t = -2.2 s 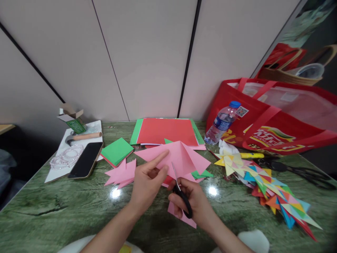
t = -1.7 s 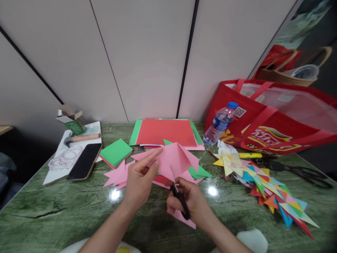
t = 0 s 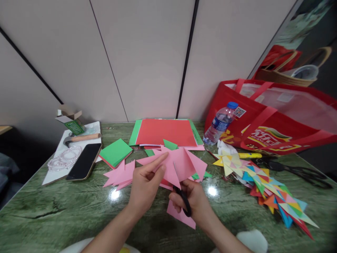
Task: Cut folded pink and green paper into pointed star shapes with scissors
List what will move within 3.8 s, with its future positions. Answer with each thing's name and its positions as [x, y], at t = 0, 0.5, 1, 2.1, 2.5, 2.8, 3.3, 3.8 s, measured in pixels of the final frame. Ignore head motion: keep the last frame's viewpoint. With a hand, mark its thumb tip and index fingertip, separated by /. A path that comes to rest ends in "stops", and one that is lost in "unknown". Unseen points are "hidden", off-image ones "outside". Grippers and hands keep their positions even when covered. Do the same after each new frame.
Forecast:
black-handled scissors: [181, 193] [182, 192] [184, 193] [185, 197] [186, 196] [179, 185] [200, 172] [194, 180]
folded pink paper: [173, 164] [172, 165] [171, 166] [171, 168] [171, 167] [157, 154] [177, 163] [176, 183]
left hand: [165, 166]/[166, 155] [167, 169]/[168, 156] [167, 171]/[169, 158] [167, 171]/[170, 158] [167, 171]/[171, 159] [145, 155]/[141, 143] [170, 167]/[164, 148] [175, 180]/[180, 163]
right hand: [162, 199]/[175, 194] [167, 206]/[173, 184] [165, 198]/[179, 187] [165, 196]/[180, 187] [165, 194]/[179, 185] [169, 189]/[168, 180] [187, 168]/[190, 163] [181, 191]/[181, 174]

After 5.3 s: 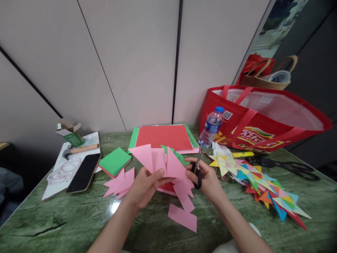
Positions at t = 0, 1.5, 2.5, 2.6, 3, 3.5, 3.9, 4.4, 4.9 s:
black-handled scissors: [197, 169] [168, 205] [170, 204] stops
folded pink paper: [160, 161] [143, 163] [149, 165] stops
left hand: [165, 168]/[169, 166] [154, 162]/[150, 158] [159, 166]/[155, 175] [159, 167]/[156, 175] [159, 166]/[157, 174] [159, 166]/[155, 167] [160, 166]/[157, 173] [160, 167]/[157, 167] [158, 166]/[154, 165]
right hand: [184, 171]/[186, 161] [155, 225]/[159, 208] [158, 211]/[161, 208] [158, 211]/[161, 208] [157, 210]/[162, 208] [158, 208]/[164, 211] [157, 209]/[163, 207] [158, 208]/[164, 209] [159, 212]/[164, 208]

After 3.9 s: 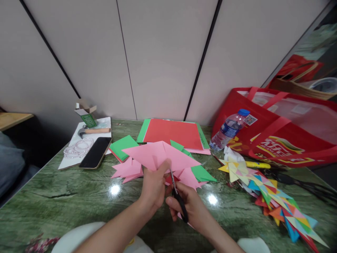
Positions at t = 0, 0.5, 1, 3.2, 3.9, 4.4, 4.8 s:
black-handled scissors: [177, 195] [177, 195] [177, 195] [177, 177] [198, 165] [192, 171] [194, 169]
folded pink paper: [161, 155] [161, 156] [160, 155] [170, 153] [180, 161] [178, 158] [161, 145]
left hand: [172, 158]/[167, 164] [173, 159]/[168, 158] [170, 157]/[165, 156] [169, 157]/[168, 153] [175, 159]/[175, 150] [174, 161]/[174, 152] [158, 150]/[152, 140]
right hand: [164, 198]/[168, 197] [164, 197]/[169, 199] [165, 201]/[170, 198] [174, 158]/[171, 160] [185, 164]/[190, 157] [177, 169]/[180, 159] [179, 169]/[183, 162]

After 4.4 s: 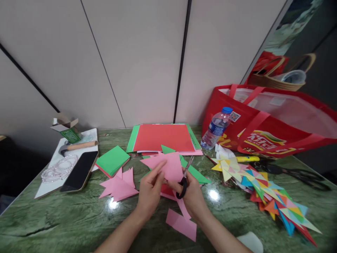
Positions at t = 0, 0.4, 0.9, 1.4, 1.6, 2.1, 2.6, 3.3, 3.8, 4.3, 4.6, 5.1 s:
black-handled scissors: [184, 181] [186, 177] [168, 202] [171, 201] [170, 200] [170, 200] [170, 200] stops
folded pink paper: [168, 167] [150, 157] [154, 160] [157, 161] [156, 161] [157, 162] [157, 162] [157, 162] [156, 162] [156, 162] [156, 162] [162, 166]
left hand: [165, 172]/[164, 161] [146, 163]/[139, 151] [155, 167]/[146, 153] [158, 170]/[150, 154] [158, 170]/[149, 154] [158, 171]/[151, 155] [158, 172]/[151, 155] [157, 172]/[151, 156] [157, 172]/[151, 156] [157, 172]/[150, 156] [158, 172]/[151, 156] [163, 175]/[155, 158]
right hand: [168, 182]/[172, 168] [170, 181]/[175, 171] [158, 219]/[156, 198] [160, 214]/[158, 196] [161, 211]/[161, 198] [159, 217]/[161, 200] [158, 217]/[161, 199] [159, 217]/[161, 199] [157, 216]/[162, 202] [157, 212]/[163, 202] [156, 211]/[162, 200] [157, 212]/[166, 199]

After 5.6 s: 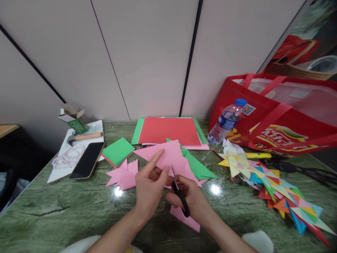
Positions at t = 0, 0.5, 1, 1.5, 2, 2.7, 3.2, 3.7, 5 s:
black-handled scissors: [177, 190] [178, 189] [178, 189] [175, 189] [177, 186] [179, 187] [180, 187] [181, 189] [185, 191]
left hand: [169, 167]/[161, 149] [168, 167]/[161, 149] [163, 163]/[163, 152] [164, 162]/[162, 150] [166, 163]/[163, 148] [168, 166]/[164, 148] [168, 167]/[165, 149] [170, 169]/[167, 151] [172, 172]/[171, 154]
right hand: [163, 196]/[167, 188] [164, 193]/[168, 189] [163, 194]/[168, 186] [165, 211]/[167, 185] [165, 198]/[170, 185] [164, 197]/[172, 187] [166, 191]/[173, 187] [166, 194]/[174, 186] [166, 190]/[172, 181]

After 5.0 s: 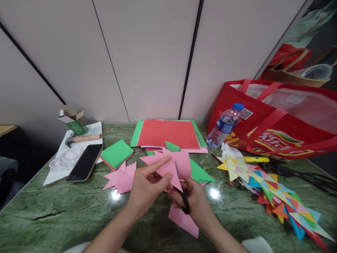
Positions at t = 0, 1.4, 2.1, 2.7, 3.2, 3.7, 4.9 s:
black-handled scissors: [183, 195] [185, 197] [186, 195] [185, 192] [203, 173] [211, 167] [185, 188]
folded pink paper: [167, 167] [168, 169] [169, 170] [169, 170] [164, 169] [124, 177] [125, 178]
small pink paper offcut: hidden hidden hidden [184, 169] [211, 151] [210, 155] [214, 158]
pink paper strip: [184, 221] [184, 221] [184, 221] [184, 221] [184, 221] [184, 221] [184, 208]
left hand: [171, 176]/[170, 157] [174, 179]/[173, 160] [175, 181]/[174, 161] [175, 180]/[173, 161] [167, 175]/[167, 158] [124, 175]/[126, 170] [173, 197]/[173, 200]
right hand: [164, 194]/[171, 184] [166, 193]/[178, 171] [167, 190]/[175, 167] [169, 189]/[181, 180] [191, 169]/[197, 167] [198, 164]/[202, 163] [181, 196]/[183, 190]

